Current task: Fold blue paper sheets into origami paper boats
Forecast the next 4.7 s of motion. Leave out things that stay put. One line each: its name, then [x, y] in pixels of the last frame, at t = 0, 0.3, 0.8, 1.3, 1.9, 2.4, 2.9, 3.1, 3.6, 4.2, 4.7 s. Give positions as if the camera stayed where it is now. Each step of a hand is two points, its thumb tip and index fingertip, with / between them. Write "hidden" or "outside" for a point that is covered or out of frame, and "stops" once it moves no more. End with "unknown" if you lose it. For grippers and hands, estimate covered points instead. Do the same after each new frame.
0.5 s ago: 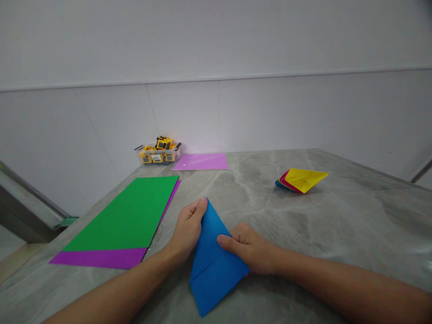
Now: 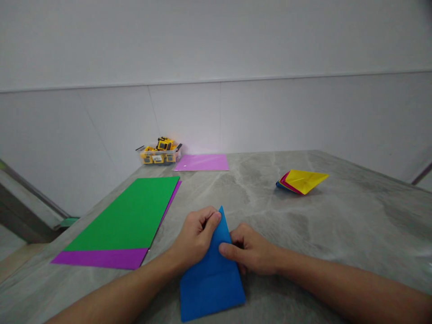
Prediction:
folded blue paper sheet: [214, 272] [226, 238] [226, 219] [256, 211] [259, 207] [257, 207] [255, 207] [256, 209] [253, 209] [251, 206] [251, 205]
left hand: [222, 214]/[211, 232] [227, 215]/[219, 231] [217, 207]/[209, 227] [220, 227]/[221, 238] [218, 227]/[224, 232] [222, 232]/[223, 243] [223, 234]/[224, 242] [223, 234]/[222, 245] [220, 234]/[221, 242] [219, 233]/[225, 235] [222, 231]/[218, 239]
right hand: [221, 249]/[237, 270] [232, 209]/[245, 234] [240, 200]/[247, 184] [232, 225]/[224, 228] [235, 221]/[228, 225] [234, 228]/[229, 232] [233, 233]/[228, 235] [232, 232]/[227, 235] [233, 233]/[226, 235] [233, 231]/[227, 232] [233, 228]/[227, 230]

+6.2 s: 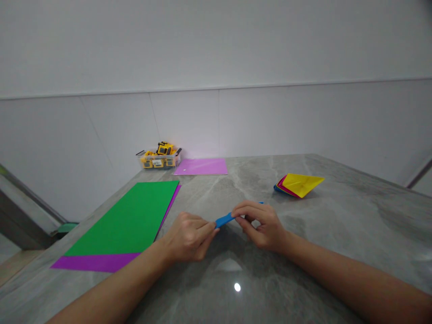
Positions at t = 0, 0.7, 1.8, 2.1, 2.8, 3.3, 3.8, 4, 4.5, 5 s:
folded blue paper sheet: [226, 219] [228, 215] [184, 209] [186, 212] [222, 228] [217, 238] [221, 230] [221, 230] [219, 253] [219, 251]
left hand: [216, 231]/[217, 232] [212, 226]/[213, 228] [215, 237]/[212, 242] [225, 236]/[213, 246] [222, 239]/[219, 226] [226, 240]/[221, 229] [226, 242]/[226, 217] [227, 245]/[227, 221] [224, 225]/[220, 235] [223, 210]/[215, 232]
right hand: [239, 220]/[233, 222] [244, 212]/[237, 212] [221, 249]/[226, 262] [221, 256]/[226, 271] [228, 219]/[237, 237] [224, 221]/[238, 245] [235, 203]/[247, 237] [233, 208]/[240, 239] [224, 223]/[236, 241] [221, 248]/[236, 264]

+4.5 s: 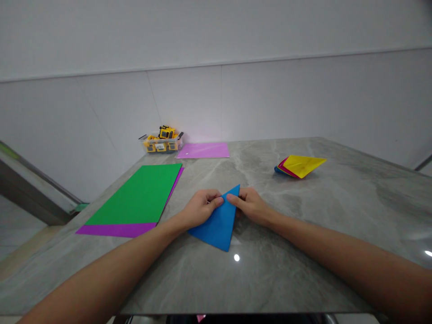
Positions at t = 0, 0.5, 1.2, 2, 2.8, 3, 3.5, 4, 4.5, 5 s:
folded blue paper sheet: [219, 223] [220, 221] [218, 218] [225, 202] [228, 191] [228, 193] [219, 223] [214, 232] [223, 184] [222, 192]
left hand: [225, 200]/[221, 209] [224, 187]/[216, 206] [222, 186]/[212, 204] [221, 198]/[218, 193] [218, 188]/[214, 198] [221, 191]/[214, 200] [218, 187]/[211, 201] [213, 181]/[211, 197] [226, 201]/[224, 183] [226, 205]/[229, 189]
right hand: [225, 198]/[235, 214] [221, 217]/[235, 232] [221, 224]/[238, 240] [225, 198]/[222, 190] [231, 188]/[229, 188] [229, 190]/[228, 189] [218, 219]/[226, 219] [216, 226]/[228, 226] [228, 190]/[220, 192] [226, 198]/[220, 178]

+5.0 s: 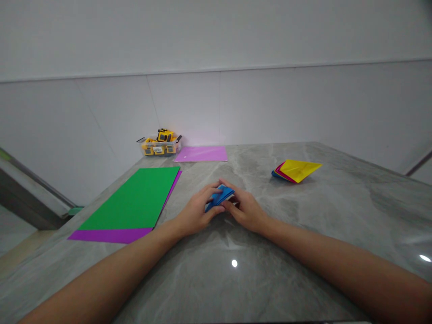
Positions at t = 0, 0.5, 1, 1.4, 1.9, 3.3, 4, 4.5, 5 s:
folded blue paper sheet: [220, 196] [220, 193] [219, 195] [219, 190] [217, 192] [211, 207] [228, 190] [219, 197] [219, 197]
left hand: [223, 209]/[226, 193] [222, 209]/[226, 183] [224, 213]/[223, 182] [217, 199]/[209, 185] [212, 193]/[202, 192] [216, 206]/[221, 198] [210, 185]/[215, 194] [211, 185]/[206, 192] [210, 182]/[207, 191]
right hand: [223, 203]/[217, 181] [222, 204]/[221, 181] [222, 206]/[222, 184] [223, 195]/[231, 182] [227, 193]/[227, 173] [218, 220]/[212, 209] [242, 177]/[240, 189] [226, 193]/[222, 196] [225, 198]/[218, 196]

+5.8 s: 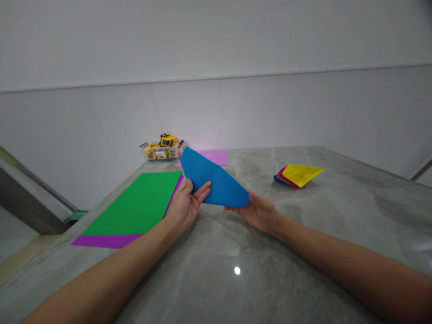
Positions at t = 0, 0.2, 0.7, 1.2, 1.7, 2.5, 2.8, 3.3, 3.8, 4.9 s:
folded blue paper sheet: [214, 181] [212, 179] [219, 194] [219, 215] [224, 237] [222, 203] [225, 197] [233, 199] [230, 206] [231, 217]
left hand: [191, 178]/[194, 175] [187, 178]/[191, 174] [192, 177]/[212, 191] [206, 184]/[210, 191] [224, 216]/[227, 210] [207, 188]/[205, 186] [209, 187]/[205, 186] [212, 194]/[212, 201] [217, 205]/[215, 213] [221, 225]/[220, 234]
right hand: [248, 189]/[229, 190] [244, 200]/[228, 195] [243, 193]/[225, 195] [239, 217]/[231, 208] [236, 226]/[228, 226] [231, 200]/[222, 197] [228, 197]/[224, 193] [233, 201]/[228, 189] [232, 210]/[225, 197] [233, 218]/[222, 203]

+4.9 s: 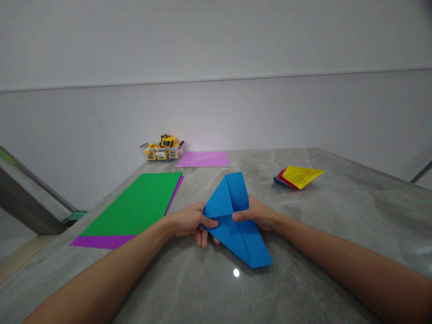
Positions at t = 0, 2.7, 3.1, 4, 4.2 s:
folded blue paper sheet: [231, 219] [231, 182] [229, 225] [227, 222] [226, 221]
left hand: [221, 227]/[220, 236] [224, 186]/[223, 197] [219, 208]/[215, 209] [222, 246]/[230, 216] [223, 248]/[232, 219]
right hand: [233, 220]/[222, 205] outside/[190, 309] [257, 223]/[233, 209] [241, 241]/[228, 220] [240, 239]/[227, 222]

